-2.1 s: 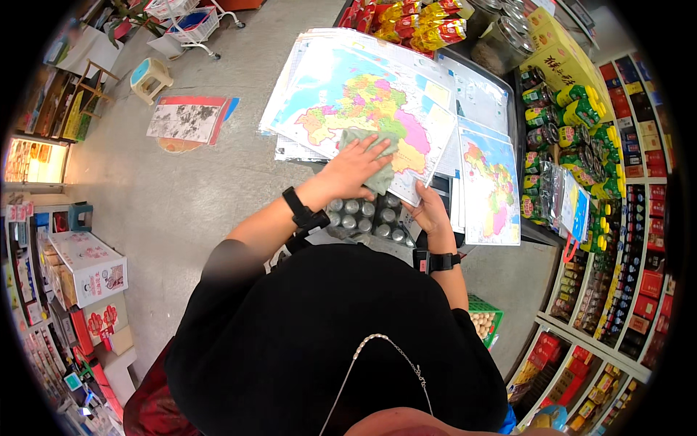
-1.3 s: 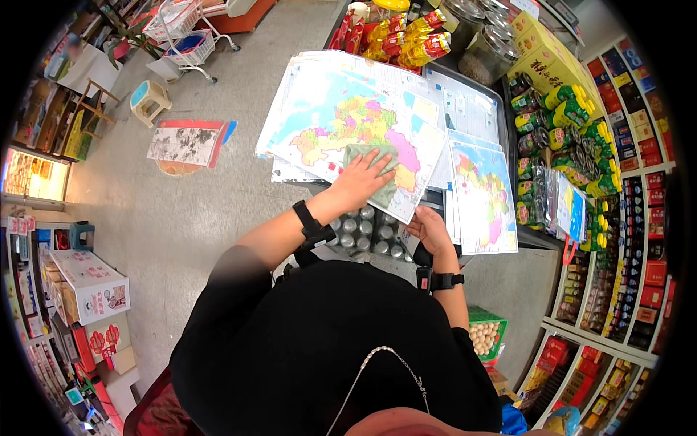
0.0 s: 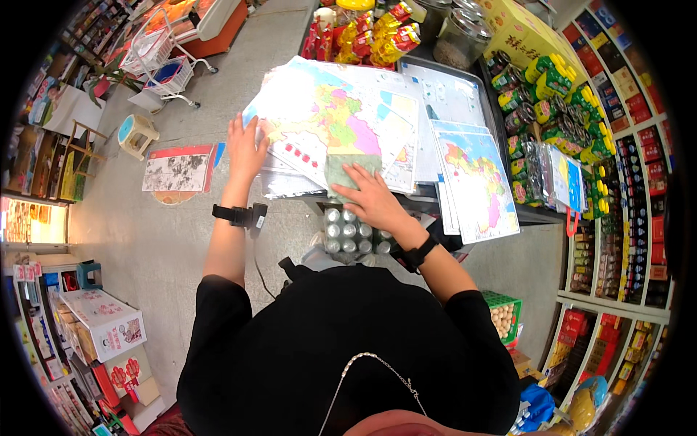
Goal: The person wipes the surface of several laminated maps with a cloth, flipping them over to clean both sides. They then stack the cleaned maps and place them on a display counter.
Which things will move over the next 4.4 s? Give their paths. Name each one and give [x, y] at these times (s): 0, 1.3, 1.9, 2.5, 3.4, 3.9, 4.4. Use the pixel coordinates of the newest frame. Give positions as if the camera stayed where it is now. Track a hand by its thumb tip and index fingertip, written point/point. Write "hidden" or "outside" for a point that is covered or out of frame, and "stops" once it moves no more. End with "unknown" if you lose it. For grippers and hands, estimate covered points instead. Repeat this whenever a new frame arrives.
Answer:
pale green cloth: [351, 172] [351, 102] [441, 155] [443, 147] [318, 133] [393, 107] [305, 83]
laminated China map: [335, 125] [322, 135] [336, 133] [334, 113] [331, 133] [324, 136] [324, 126]
left hand: [268, 140]/[255, 116] [254, 152]/[265, 141] [222, 118]/[251, 99] [253, 123]/[261, 117] [267, 141]/[270, 141] stops
right hand: [351, 205]/[339, 186] [353, 133]/[335, 108] [434, 177]/[441, 166] [452, 140]/[459, 131] [318, 162]/[300, 139] [369, 116]/[372, 99] [296, 109]/[282, 93]

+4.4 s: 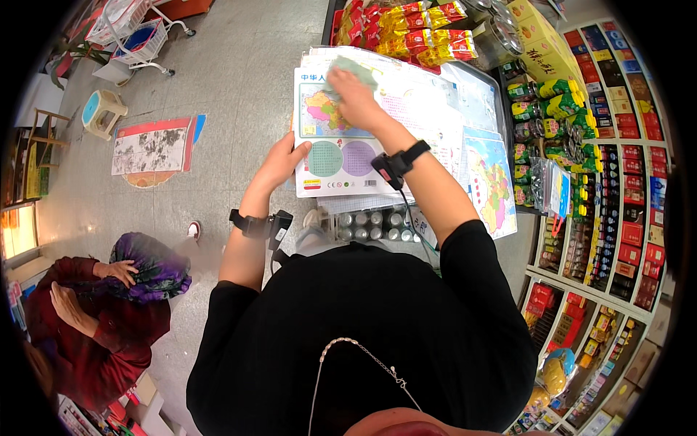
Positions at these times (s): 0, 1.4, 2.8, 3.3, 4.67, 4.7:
pale green cloth: [353, 74] [377, 157] [454, 171] [452, 157] [446, 151] [444, 149]
laminated China map: [376, 131] [373, 134] [384, 138] [406, 149] stops
left hand: [308, 145]/[308, 140] [296, 130]/[300, 135] [299, 133]/[303, 133] [319, 140]/[328, 140] [340, 167]/[339, 155] [340, 168]/[340, 155]
right hand: [338, 103]/[322, 81] [391, 188]/[362, 174] [450, 196]/[445, 171] [450, 184]/[442, 170] [426, 161]/[427, 138] [423, 162]/[422, 138]

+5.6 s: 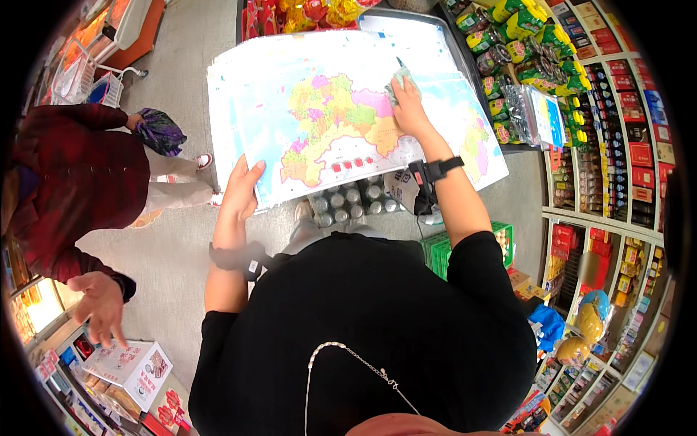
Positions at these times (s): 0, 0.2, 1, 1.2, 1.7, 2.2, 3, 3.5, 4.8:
pale green cloth: [399, 83] [375, 109] [435, 161] [449, 183] [465, 190] [476, 195] [438, 178] [380, 131] [385, 86]
laminated China map: [325, 125] [322, 123] [329, 125] [358, 141] [452, 126] [461, 126] [465, 131] stops
laminated China map: hidden hidden hidden [330, 116] [330, 116] [330, 116] [318, 124] [320, 128] [310, 129]
left hand: [262, 162]/[265, 149] [259, 163]/[260, 150] [253, 166]/[252, 150] [273, 169]/[272, 148] [261, 150]/[258, 135] [239, 160]/[211, 148] [242, 163]/[216, 151] [245, 184]/[237, 173] [256, 194]/[237, 162]
right hand: [394, 105]/[388, 79] [370, 137]/[354, 112] [446, 152]/[437, 149] [454, 156]/[438, 155] [509, 182]/[497, 171] [491, 176]/[484, 171] [447, 157]/[441, 155] [383, 146]/[384, 126] [369, 101]/[369, 78]

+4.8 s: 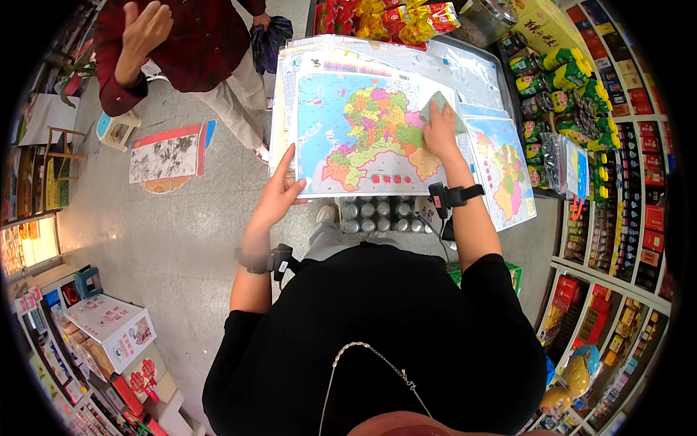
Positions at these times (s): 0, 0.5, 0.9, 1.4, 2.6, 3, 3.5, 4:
pale green cloth: [441, 111] [351, 99] [404, 90] [335, 142] [454, 171] [492, 166] [500, 185] [462, 128]
laminated China map: [376, 134] [378, 134] [377, 135] [378, 137] [382, 135] [403, 168] [424, 123] [380, 136]
left hand: [304, 183]/[292, 148] [302, 184]/[290, 149] [301, 187]/[289, 151] [301, 184]/[288, 149] [299, 176]/[284, 147] [306, 205]/[298, 166] [311, 182]/[302, 153] [309, 173]/[309, 162]
right hand: [424, 122]/[428, 100] [360, 126]/[341, 101] [388, 111]/[386, 82] [355, 169]/[322, 153] [466, 193]/[455, 174] [485, 180]/[497, 162] [506, 162]/[499, 157] [460, 130]/[467, 115]

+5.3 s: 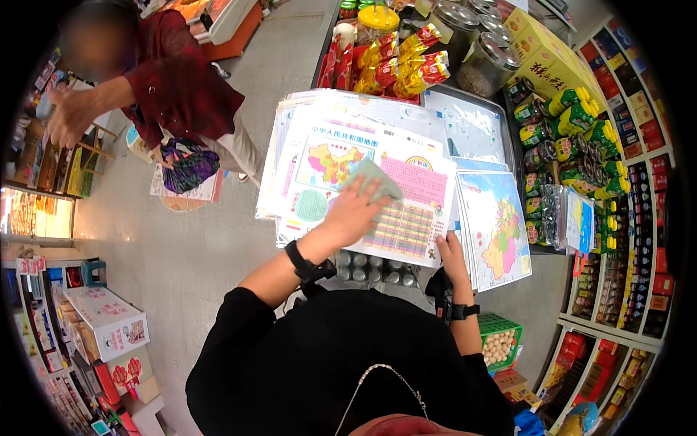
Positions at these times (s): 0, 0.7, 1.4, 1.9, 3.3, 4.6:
pale green cloth: [374, 183] [405, 173] [382, 178] [370, 173] [322, 140] [322, 196]
laminated China map: [370, 191] [369, 195] [368, 192] [359, 188] stops
left hand: [370, 221]/[385, 193] [403, 202]/[418, 178] [384, 212]/[398, 186] [293, 194]/[275, 168] [302, 198]/[283, 165] [292, 189]/[277, 160]
right hand: [437, 237]/[436, 233] [435, 244]/[434, 241] [434, 231]/[436, 234] [354, 200]/[358, 170] [326, 164]/[310, 144] [337, 216]/[319, 200]

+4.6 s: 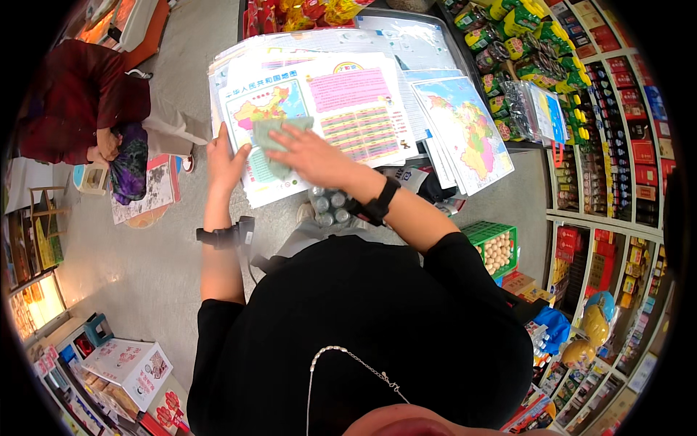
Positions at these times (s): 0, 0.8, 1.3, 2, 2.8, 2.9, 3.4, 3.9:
pale green cloth: [280, 142] [327, 148] [338, 154] [451, 122] [317, 144] [332, 130] [343, 119] [302, 145]
laminated China map: [313, 122] [316, 122] [331, 125] [368, 146] [319, 143] stops
left hand: [248, 147]/[223, 124] [231, 165]/[230, 148] [235, 171]/[234, 141] [315, 163]/[320, 145] [273, 172]/[275, 162] stops
right hand: [301, 158]/[279, 146] [335, 179]/[320, 156] [354, 171]/[334, 166] [447, 136]/[462, 126] [327, 180]/[300, 157] [336, 166]/[315, 139] [340, 144]/[330, 119] [316, 162]/[289, 148]

